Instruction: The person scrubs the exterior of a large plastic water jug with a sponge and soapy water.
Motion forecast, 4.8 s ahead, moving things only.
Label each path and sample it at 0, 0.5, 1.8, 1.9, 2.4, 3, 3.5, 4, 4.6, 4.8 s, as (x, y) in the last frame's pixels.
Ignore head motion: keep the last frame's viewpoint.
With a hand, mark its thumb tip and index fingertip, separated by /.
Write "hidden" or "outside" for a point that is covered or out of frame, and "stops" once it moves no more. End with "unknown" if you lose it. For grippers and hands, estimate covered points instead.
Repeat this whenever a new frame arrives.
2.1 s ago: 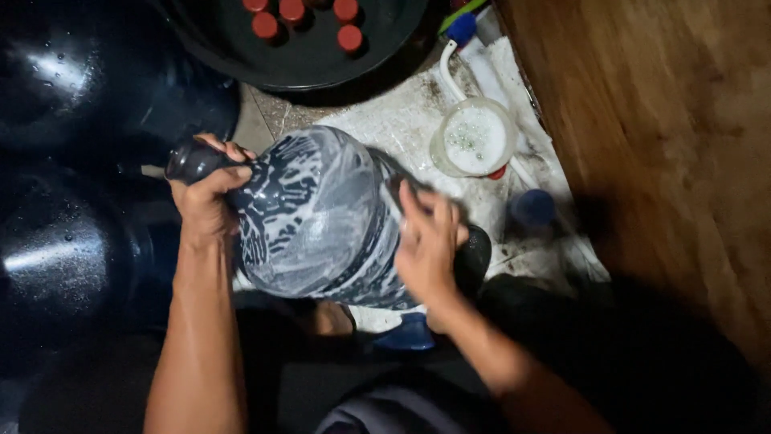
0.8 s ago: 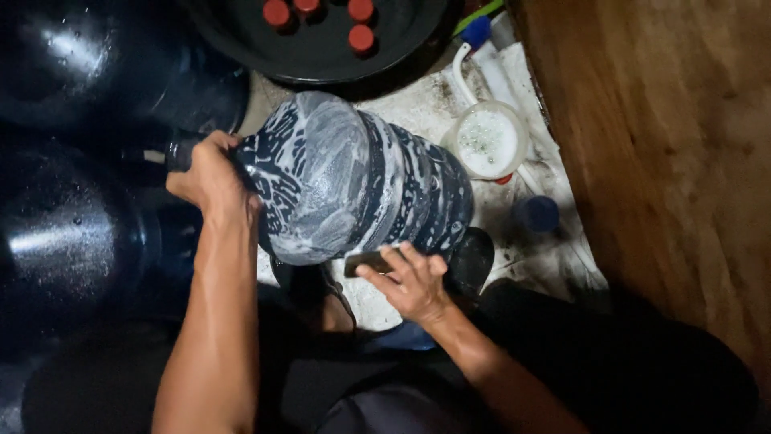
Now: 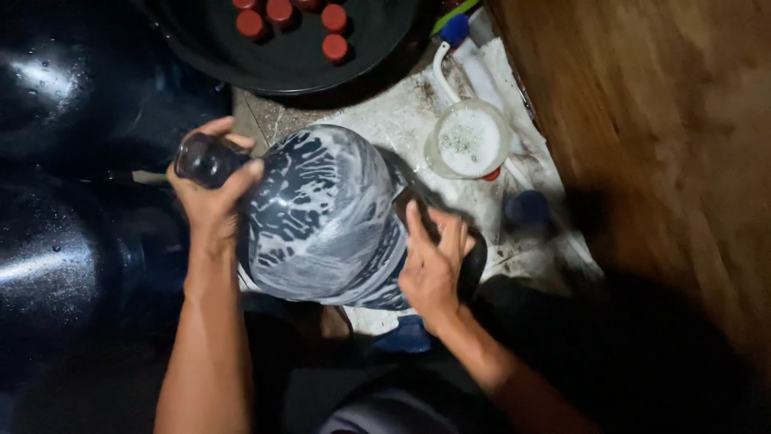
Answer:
large soapy blue water jug: (331, 219) (317, 210) (325, 215) (333, 210) (331, 207) (324, 228) (319, 226) (308, 227) (314, 228) (315, 231)
dark scrubbing sponge: (410, 205) (366, 246) (389, 161) (388, 226) (386, 206) (410, 197) (387, 204) (360, 272) (383, 199) (385, 212)
left hand: (270, 170)/(240, 134) (232, 168)/(198, 143) (252, 167)/(222, 146) (247, 160)/(213, 143) (240, 166)/(215, 157) (245, 202)/(214, 160) (245, 145)/(212, 131) (238, 150)/(213, 133) (243, 156)/(222, 133) (244, 163)/(220, 141)
right hand: (410, 237)/(406, 205) (391, 265)/(367, 243) (388, 183)/(395, 155) (371, 248)/(390, 205) (375, 228)/(396, 188) (404, 215)/(405, 186) (403, 236)/(386, 201) (379, 285)/(358, 263) (397, 234)/(381, 206) (394, 249)/(379, 206)

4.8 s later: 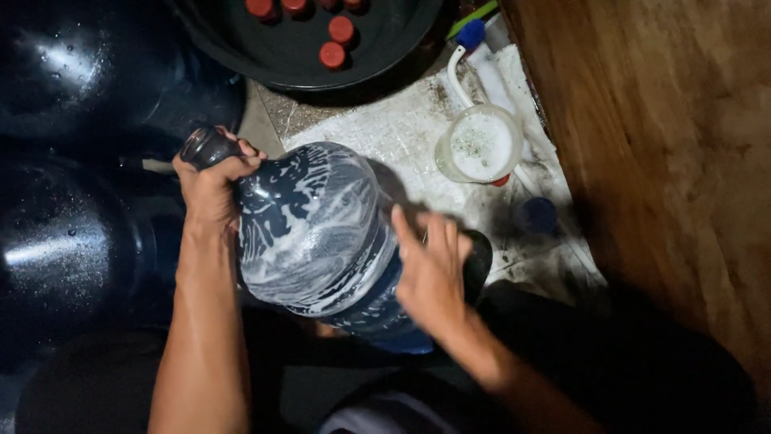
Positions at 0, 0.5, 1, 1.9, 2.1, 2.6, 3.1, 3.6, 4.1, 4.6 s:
large soapy blue water jug: (328, 235) (326, 232) (346, 208) (342, 210) (337, 208) (340, 208) (337, 204) (325, 216) stops
dark scrubbing sponge: (398, 219) (357, 292) (424, 190) (403, 226) (438, 234) (425, 207) (431, 199) (405, 179) (398, 157) (402, 152)
left hand: (262, 165)/(241, 143) (253, 163)/(234, 140) (274, 181)/(236, 144) (252, 154)/(207, 152) (239, 163)/(191, 172) (238, 147)/(189, 180) (255, 194)/(225, 187) (223, 195)/(199, 207) (231, 198)/(210, 200) (227, 203)/(204, 206)
right hand: (404, 256)/(392, 213) (393, 310)/(363, 280) (430, 222)/(430, 180) (407, 264)/(410, 220) (422, 266)/(436, 229) (409, 233)/(426, 196) (421, 227)/(431, 189) (403, 205)/(408, 170) (408, 181)/(400, 146) (412, 172)/(403, 143)

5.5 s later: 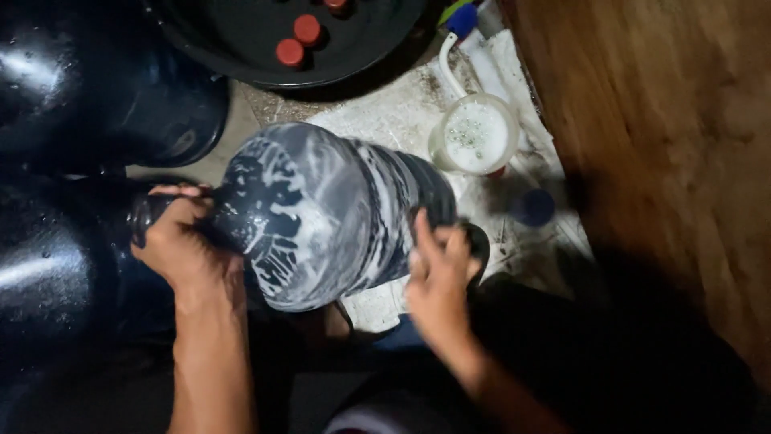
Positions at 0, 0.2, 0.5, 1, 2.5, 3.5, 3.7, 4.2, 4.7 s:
large soapy blue water jug: (319, 216) (331, 227) (337, 204) (332, 210) (326, 219) (320, 212) (316, 208) (299, 203) (312, 189)
dark scrubbing sponge: (417, 225) (408, 249) (434, 153) (422, 181) (466, 136) (396, 254) (400, 179) (388, 210) (432, 193)
left hand: (207, 205)/(181, 205) (200, 204)/(185, 205) (239, 190)/(211, 189) (236, 194)/(198, 190) (205, 191)/(180, 202) (204, 202)/(171, 212) (203, 200)/(172, 213) (179, 207)/(148, 213) (233, 176)/(194, 167)
right hand: (416, 256)/(420, 213) (410, 280)/(416, 235) (439, 178)/(439, 142) (418, 209)/(427, 172) (459, 141)/(467, 133) (390, 271)/(412, 234) (395, 217)/(405, 174) (385, 246)/(399, 209) (426, 215)/(441, 182)

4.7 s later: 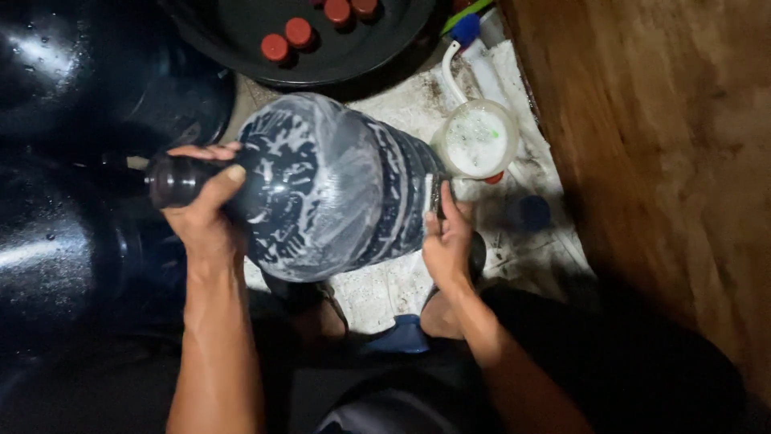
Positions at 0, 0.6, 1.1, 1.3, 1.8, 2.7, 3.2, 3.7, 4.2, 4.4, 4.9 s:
large soapy blue water jug: (323, 188) (299, 192) (309, 197) (307, 195) (314, 205) (329, 222) (319, 214) (320, 204) (314, 210) (318, 207) (347, 213)
dark scrubbing sponge: (436, 197) (381, 247) (381, 268) (418, 195) (414, 180) (408, 167) (427, 192) (426, 207) (405, 252) (428, 218) (473, 141)
left hand: (246, 171)/(207, 161) (177, 162)/(141, 187) (187, 164)/(152, 183) (187, 165)/(156, 185) (199, 174)/(165, 191) (230, 200)/(209, 190) (217, 194)/(191, 197) (207, 177)/(182, 190) (203, 186)/(183, 195) (210, 185)/(189, 200) (261, 221)/(217, 185)
right hand: (430, 219)/(445, 187) (409, 262)/(380, 241) (381, 281)/(379, 259) (408, 226)/(426, 190) (417, 215)/(420, 169) (419, 195)/(411, 156) (424, 221)/(437, 183) (416, 244)/(433, 205) (401, 273)/(421, 237) (418, 249)/(434, 206) (474, 156)/(479, 149)

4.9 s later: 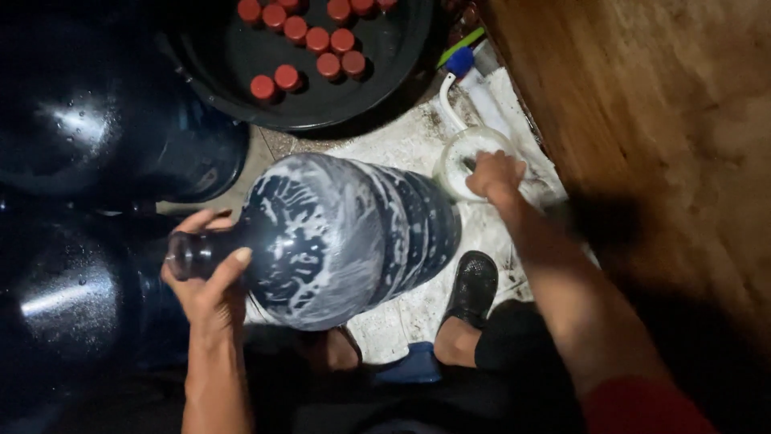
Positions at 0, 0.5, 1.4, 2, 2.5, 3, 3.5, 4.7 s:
large soapy blue water jug: (335, 239) (314, 238) (320, 247) (326, 253) (332, 248) (313, 244) (315, 235) (320, 239)
dark scrubbing sponge: (471, 163) (436, 211) (411, 241) (417, 267) (451, 143) (461, 159) (420, 235) (432, 223)
left hand: (253, 249)/(215, 219) (208, 223)/(177, 231) (222, 233)/(188, 239) (229, 240)/(192, 242) (266, 273)/(230, 249) (218, 238)/(194, 250) (252, 255)/(211, 245) (245, 257)/(204, 238)
right hand: (473, 177)/(478, 170) (434, 227)/(443, 197) (414, 275)/(415, 228) (422, 288)/(421, 239) (454, 167)/(453, 145) (462, 166)/(461, 156) (414, 257)/(423, 221) (438, 249)/(440, 216)

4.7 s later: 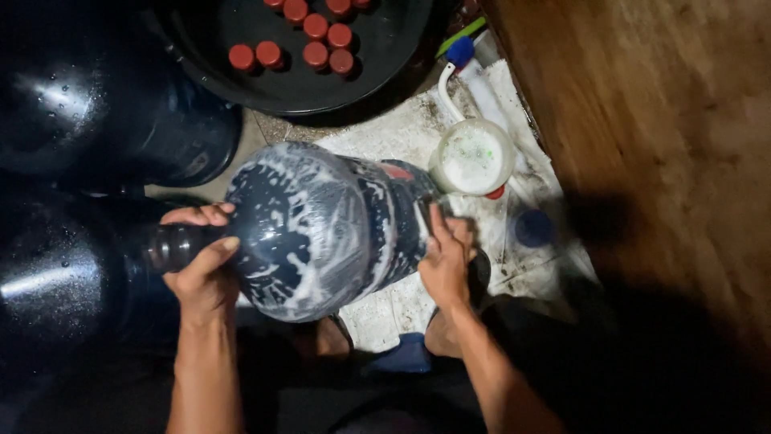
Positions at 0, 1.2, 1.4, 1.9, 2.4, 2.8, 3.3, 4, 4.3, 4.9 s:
large soapy blue water jug: (316, 230) (321, 258) (321, 252) (322, 247) (321, 247) (315, 246) (307, 245) (339, 222) (333, 229) (319, 231)
dark scrubbing sponge: (426, 217) (444, 173) (447, 165) (435, 219) (428, 241) (430, 219) (432, 242) (445, 242) (438, 244) (425, 259)
left hand: (241, 247)/(199, 226) (218, 243)/(189, 227) (213, 243)/(183, 235) (211, 245)/(182, 234) (215, 241)/(187, 233) (203, 239)/(174, 233) (190, 233)/(159, 240) (284, 239)/(246, 222) (255, 243)/(224, 226) (217, 228)/(193, 216)
right hand: (432, 242)/(435, 209) (460, 181)/(467, 167) (456, 183)/(447, 160) (432, 254)/(424, 211) (439, 277)/(430, 229) (438, 239)/(432, 209) (434, 274)/(437, 226) (431, 256)/(449, 228) (430, 262)/(445, 228) (424, 279)/(439, 241)

